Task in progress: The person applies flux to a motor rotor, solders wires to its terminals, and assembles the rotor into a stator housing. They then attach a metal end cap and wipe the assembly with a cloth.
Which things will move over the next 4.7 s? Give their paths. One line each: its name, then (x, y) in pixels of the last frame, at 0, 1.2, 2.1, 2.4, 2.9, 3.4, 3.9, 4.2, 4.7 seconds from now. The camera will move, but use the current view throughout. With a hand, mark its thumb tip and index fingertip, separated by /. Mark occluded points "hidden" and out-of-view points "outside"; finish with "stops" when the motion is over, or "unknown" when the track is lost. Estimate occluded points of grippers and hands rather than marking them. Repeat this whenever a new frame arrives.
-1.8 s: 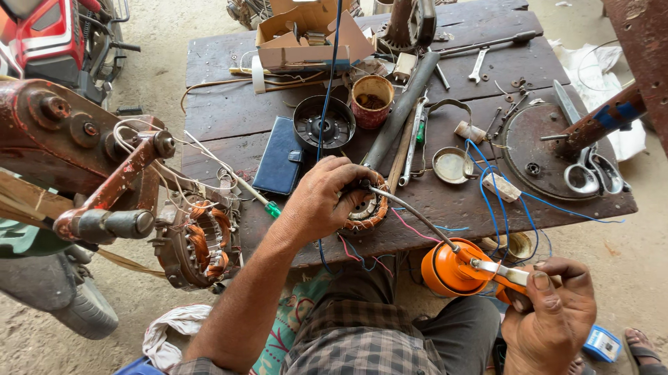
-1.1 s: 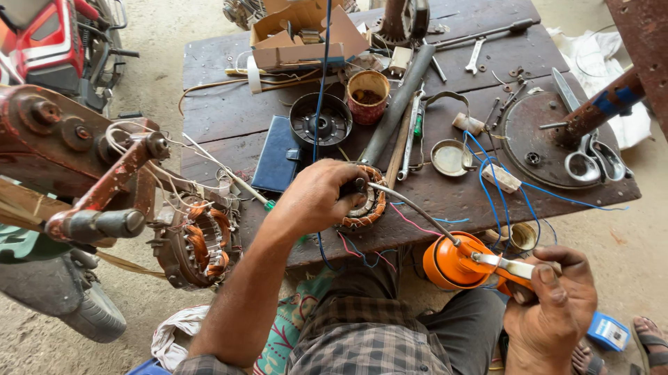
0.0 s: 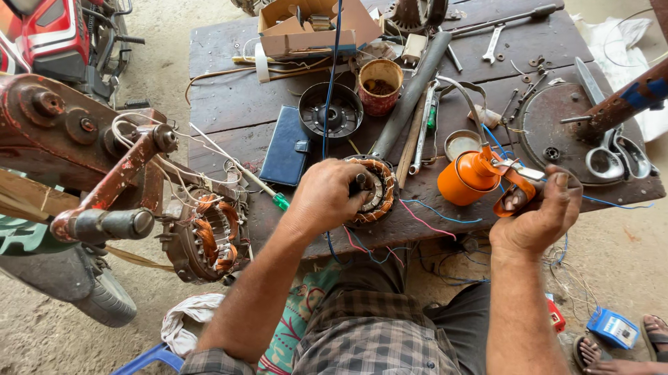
round metal motor end cap: (330, 111) (330, 111) (330, 111) (330, 111) (329, 110) (306, 79) (412, 152) (405, 136) (354, 144)
motor body with copper windings and rotor: (368, 191) (358, 189) (358, 185) (347, 181) stops
left hand: (369, 196)/(367, 182) (342, 197)/(352, 185) (350, 174)/(337, 170) (299, 131)/(283, 115) (322, 115)/(314, 101) (254, 174)/(237, 127) (296, 236)/(338, 176) (275, 183)/(303, 137) (277, 194)/(293, 140)
right hand: (563, 177)/(552, 173) (493, 197)/(513, 181) (481, 212)/(504, 192) (478, 216)/(520, 188) (495, 244)/(557, 221) (428, 259)/(503, 171) (448, 194)/(425, 134) (440, 162)/(423, 97) (351, 200)/(391, 80)

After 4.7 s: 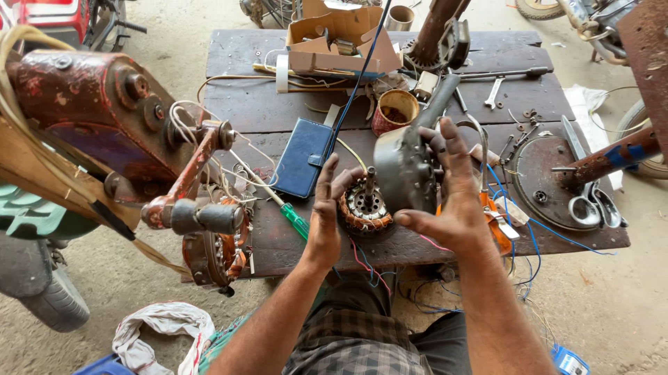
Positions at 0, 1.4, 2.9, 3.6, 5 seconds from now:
orange oil can: (493, 221) (493, 221) (481, 241) (465, 297) (448, 304)
round metal motor end cap: (407, 171) (401, 214) (405, 214) stops
left hand: (320, 208)/(329, 156) (327, 226)/(349, 168) (381, 213)/(373, 177) stops
right hand: (398, 223)/(448, 118) (400, 271)/(405, 173) (556, 269)/(550, 253) (547, 341)/(548, 327) (529, 344)/(536, 333)

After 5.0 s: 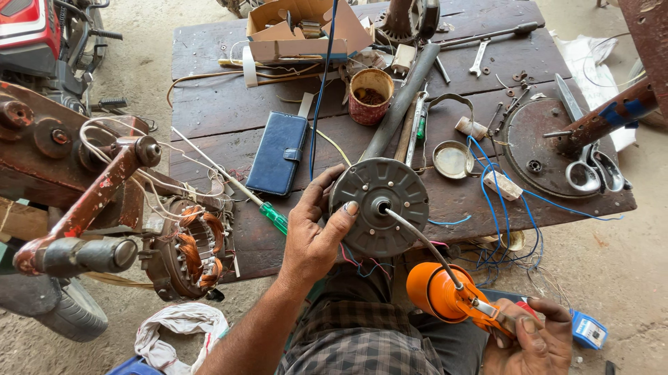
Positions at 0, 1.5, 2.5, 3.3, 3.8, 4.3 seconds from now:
orange oil can: (440, 291) (463, 186) stops
left hand: (352, 209)/(342, 170) (351, 210)/(339, 168) (363, 228)/(366, 208) (374, 222)/(368, 211) stops
right hand: (524, 326)/(532, 314) (521, 198)/(531, 188) (356, 260)/(404, 174) (368, 274)/(408, 179) (375, 277)/(409, 184) (357, 263)/(384, 176)

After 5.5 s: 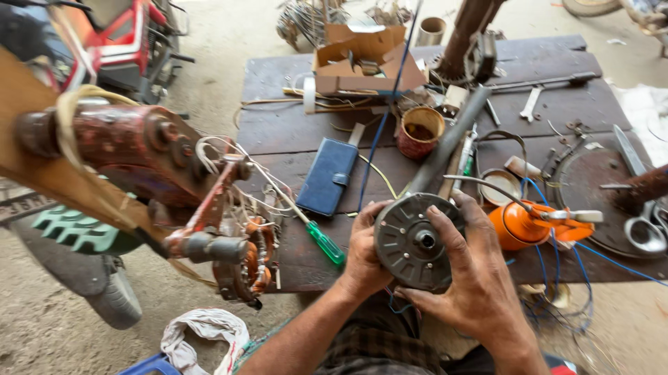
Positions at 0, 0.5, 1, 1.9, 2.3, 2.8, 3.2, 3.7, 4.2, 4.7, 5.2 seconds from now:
round metal motor end cap: (420, 242) (419, 243) (423, 244) (421, 244) (423, 246) (423, 240) (414, 240) (413, 229) (478, 212) stops
left hand: (414, 249)/(416, 236) (418, 252)/(420, 242) (420, 258)/(418, 246) (419, 256)/(417, 242) (422, 253)/(420, 245) (395, 252)/(386, 204) (335, 245)/(357, 186) (356, 234)/(367, 182) (398, 268)/(384, 198) (493, 342)/(484, 322) (436, 337)/(420, 316)
right hand: (405, 292)/(435, 210) (406, 294)/(436, 208) (415, 297)/(428, 217) (411, 299)/(436, 208) (412, 300)/(435, 207) (410, 296)/(429, 209) (401, 298)/(421, 211) (388, 274)/(427, 202) (519, 349)/(548, 346) outside outside

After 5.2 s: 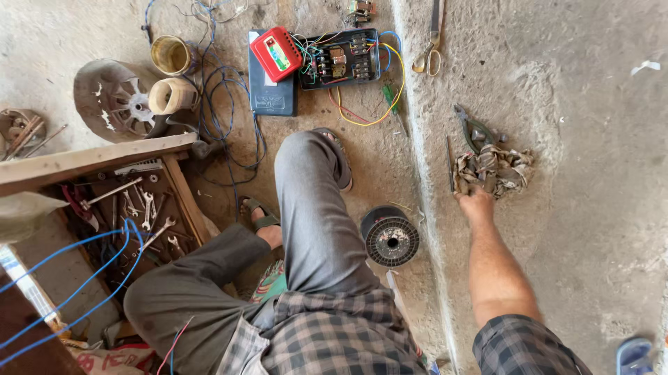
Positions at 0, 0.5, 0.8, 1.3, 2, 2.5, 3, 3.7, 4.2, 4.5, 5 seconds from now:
dirty beige rag: (494, 171) (492, 194) (493, 218) (401, 149) outside outside outside outside outside outside outside
left hand: (291, 218)/(278, 221) (232, 223)/(217, 224) (111, 297)/(111, 278) (56, 355)/(132, 255) outside outside outside outside outside outside outside
right hand: (447, 184)/(461, 176) (459, 186)/(477, 186) (488, 202)/(498, 198) (344, 276)/(343, 255) outside outside outside outside outside outside outside

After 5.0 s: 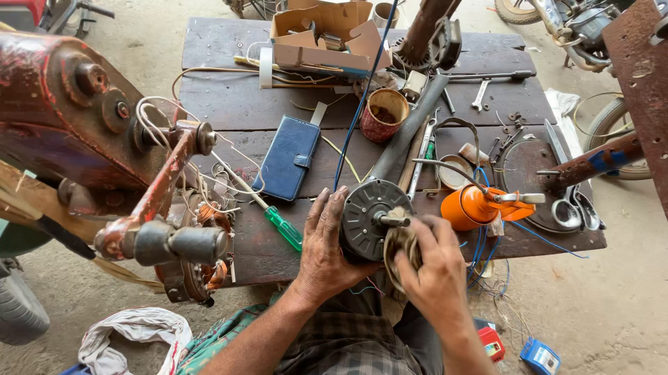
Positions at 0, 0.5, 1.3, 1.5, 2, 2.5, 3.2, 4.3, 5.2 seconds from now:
orange oil can: (469, 207) (469, 207) (469, 207) (469, 207) (474, 202) (499, 175) (499, 111) (486, 114) (486, 114)
round metal motor end cap: (376, 219) (389, 219) (389, 219) (389, 219) (372, 198) (379, 213) (383, 213) (437, 233) (423, 235)
motor body with copper windings and rotor: (350, 245) (351, 223) (357, 228) (358, 229) (361, 231) (342, 223) (350, 227) (406, 233) (389, 228)
dirty beige rag: (402, 250) (461, 307) (401, 133) (419, 139) (352, 139) stops
left hand: (385, 261)/(337, 195) (385, 332)/(355, 254) (385, 159)/(374, 116) (397, 148)/(393, 120) (350, 177)/(339, 151) (367, 267)/(345, 177) (379, 263)/(352, 178) (395, 273)/(381, 202) (395, 256)/(380, 204)
right hand: (403, 254)/(407, 221) (455, 301)/(479, 264) (404, 286)/(412, 262) (413, 276)/(423, 254) (491, 219)/(544, 174) (527, 186)/(540, 177) (510, 116)/(535, 108) (456, 275)/(452, 204) (438, 290)/(454, 204)

